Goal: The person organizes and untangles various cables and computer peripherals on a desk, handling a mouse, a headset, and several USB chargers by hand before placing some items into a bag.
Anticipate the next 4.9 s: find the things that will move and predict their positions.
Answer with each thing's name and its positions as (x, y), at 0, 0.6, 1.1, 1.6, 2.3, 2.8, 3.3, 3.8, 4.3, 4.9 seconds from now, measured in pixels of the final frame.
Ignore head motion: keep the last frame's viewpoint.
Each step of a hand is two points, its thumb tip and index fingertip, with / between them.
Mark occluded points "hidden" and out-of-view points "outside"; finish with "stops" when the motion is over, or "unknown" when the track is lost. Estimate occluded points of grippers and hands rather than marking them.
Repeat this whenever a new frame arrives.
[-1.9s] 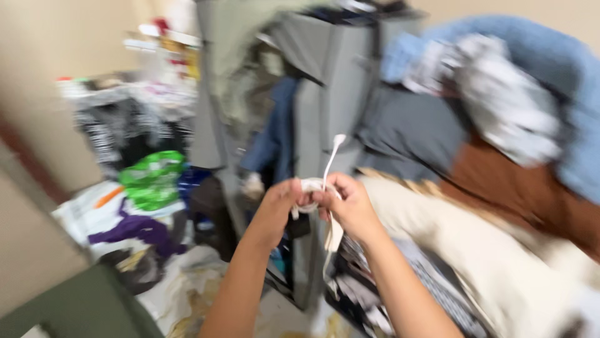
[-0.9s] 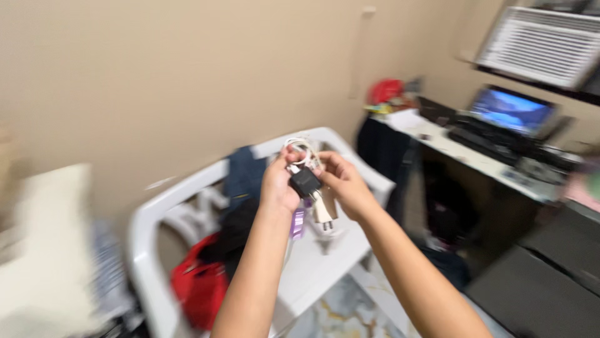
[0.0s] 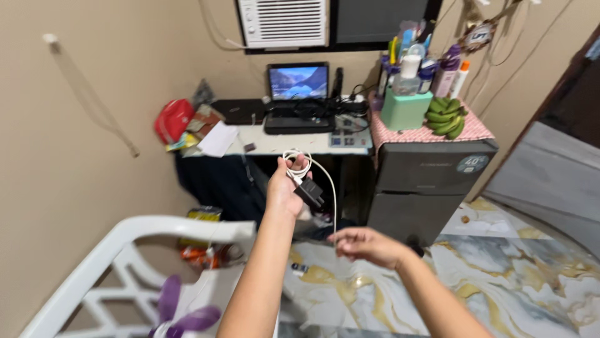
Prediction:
black charger with white cable: (308, 192) (310, 129) (288, 119) (308, 135) (319, 144) hidden hidden hidden hidden hidden
folded white lined paper: (217, 139) (217, 139) (217, 139) (217, 139) (217, 139) (214, 126) (214, 129) (195, 90) (159, 87) (158, 87)
left hand: (280, 160)/(289, 163) (301, 114)/(305, 117) (281, 106)/(285, 112) (302, 123)/(301, 126) (308, 132)/(302, 125) (207, 131)/(196, 124) (207, 132)/(201, 133) (185, 97)/(188, 105) (153, 101)/(148, 97) (148, 101)/(149, 99)
right hand: (342, 247)/(328, 239) (326, 134)/(321, 138) (347, 54)/(348, 62) (349, 111)/(346, 114) (328, 132)/(326, 129) (349, 102)/(349, 101) (299, 105)/(295, 99) (203, 93)/(198, 96) (192, 121)/(191, 123) (186, 115)/(176, 110)

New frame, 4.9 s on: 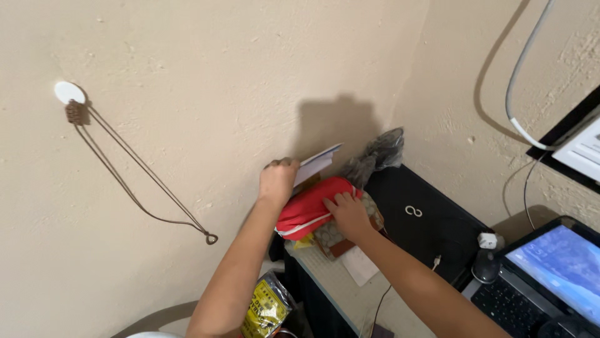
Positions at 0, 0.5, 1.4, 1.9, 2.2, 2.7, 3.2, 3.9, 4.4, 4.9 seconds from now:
folded white lined paper: (316, 164) (323, 177) (311, 182) stops
brown patterned wallet: (349, 230) (349, 230) (349, 230) (361, 231) (359, 243) (341, 232) (343, 233) (340, 234) (336, 239) (334, 236)
small white paper slip: (361, 265) (361, 265) (361, 265) (361, 265) (361, 265) (361, 265) (367, 279) (347, 208) (333, 214) (321, 220)
left hand: (289, 171)/(293, 168) (298, 193)/(300, 194) (305, 202)/(302, 199) (358, 242)/(350, 220) (353, 253)/(343, 227) (338, 248)/(325, 224) (341, 253)/(331, 218) (330, 263)/(319, 231) (324, 255)/(311, 234) (376, 292)/(368, 266)
right hand: (333, 215)/(324, 198) (328, 204)/(322, 192) (317, 197)/(311, 179) (376, 233)/(391, 208) (376, 245)/(382, 227) (360, 236)/(365, 218) (381, 281)/(371, 242) (368, 203)/(359, 195) (323, 232)/(320, 227) (422, 319)/(404, 288)

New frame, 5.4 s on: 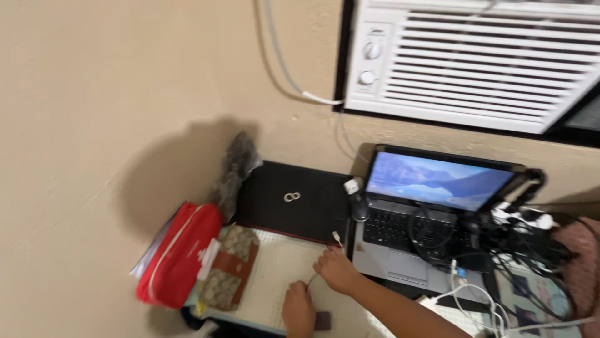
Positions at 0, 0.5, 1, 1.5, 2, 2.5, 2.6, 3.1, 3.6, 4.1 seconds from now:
small flat dark purple case: (322, 321) (318, 322) (431, 212) outside outside outside outside outside stops
thin USB cable: (312, 278) (366, 201) (382, 269) stops
left hand: (310, 291)/(305, 285) (312, 297)/(297, 277) (436, 223)/(432, 199) outside outside outside outside (553, 213)/(552, 201) (501, 253)/(501, 233) (548, 329)/(589, 326)
right hand: (322, 272)/(321, 271) (386, 197)/(381, 203) (441, 217)/(445, 196) outside outside outside outside outside outside outside

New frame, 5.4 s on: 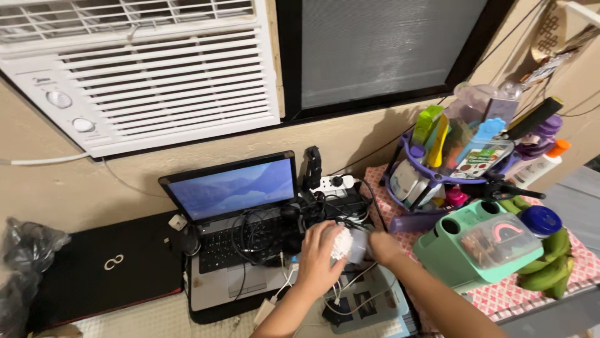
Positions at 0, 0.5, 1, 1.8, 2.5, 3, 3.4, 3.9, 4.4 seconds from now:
clear cotton swab container: (343, 244) (372, 243) (536, 217) (536, 217) hidden hidden hidden (535, 213) (535, 213)
white plug adapter: (177, 223) (177, 223) (177, 223) (177, 223) (177, 223) (177, 223) (169, 222) (211, 226) (413, 174)
left hand: (344, 259)/(340, 227) (375, 260)/(367, 216) (554, 239)/(551, 188) (540, 239)/(507, 152) (197, 232)/(195, 226) (160, 234)/(156, 230) (171, 225)/(164, 217) (209, 226)/(208, 216) (414, 188)/(405, 161)
right hand: (374, 245)/(374, 243) (382, 235)/(380, 228) (568, 224)/outside (542, 214)/outside (259, 214)/(256, 208) (234, 291)/(230, 282) (242, 287)/(234, 279) (202, 238)/(203, 214) (418, 200)/(429, 159)

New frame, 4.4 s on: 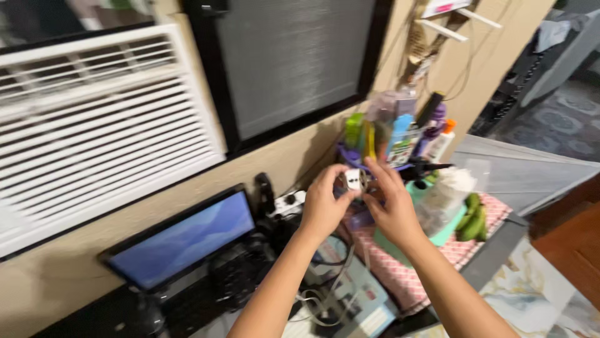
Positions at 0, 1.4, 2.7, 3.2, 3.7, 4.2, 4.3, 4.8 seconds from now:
white plug adapter: (353, 179) hidden hidden (371, 157) stops
black wired mouse: (150, 310) (150, 310) (135, 314) (297, 244) (347, 255) (364, 298) (360, 308) (299, 311)
black wired headset: (239, 268) (239, 268) (239, 268) (239, 268) (242, 259) (232, 273) (211, 285) (168, 329)
left hand: (358, 191)/(345, 170) (322, 182)/(301, 175) (111, 337)/(122, 326) (215, 283)/(221, 280) (290, 288)/(267, 250) (251, 296)/(240, 267) (230, 299)/(226, 272) outside/(165, 330)
right hand: (364, 200)/(363, 164) (334, 224)/(327, 207) (140, 327)/(131, 302) (298, 262)/(304, 243) (362, 259)/(348, 240) (375, 289)/(358, 284) (360, 295)/(349, 297) (297, 286)/(292, 293)

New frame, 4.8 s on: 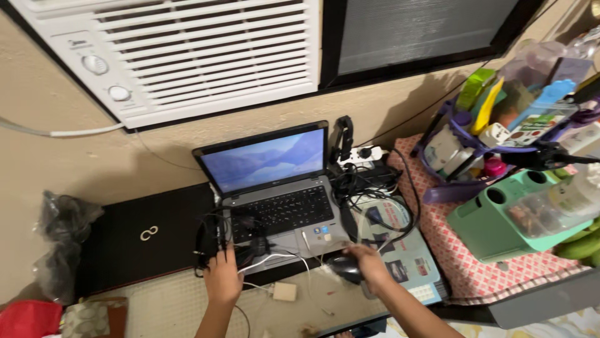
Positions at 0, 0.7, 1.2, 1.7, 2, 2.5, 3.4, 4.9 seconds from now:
black wired mouse: (346, 269) outside (223, 235) (269, 185) (341, 194) (397, 242) (388, 247) (363, 245)
left hand: (241, 273)/(229, 240) (174, 274)/(183, 275) (176, 254)/(173, 252) (150, 204)/(149, 200) (140, 212)/(129, 211) (92, 209)/(84, 229) (318, 203)/(315, 194) (343, 244)/(343, 219)
right hand: (352, 246)/(345, 250) (115, 286)/(109, 307) (235, 215)/(233, 224) (271, 182)/(280, 172) (337, 194)/(355, 184) (390, 245)/(408, 236) (376, 257)/(394, 241) (357, 215)/(349, 211)

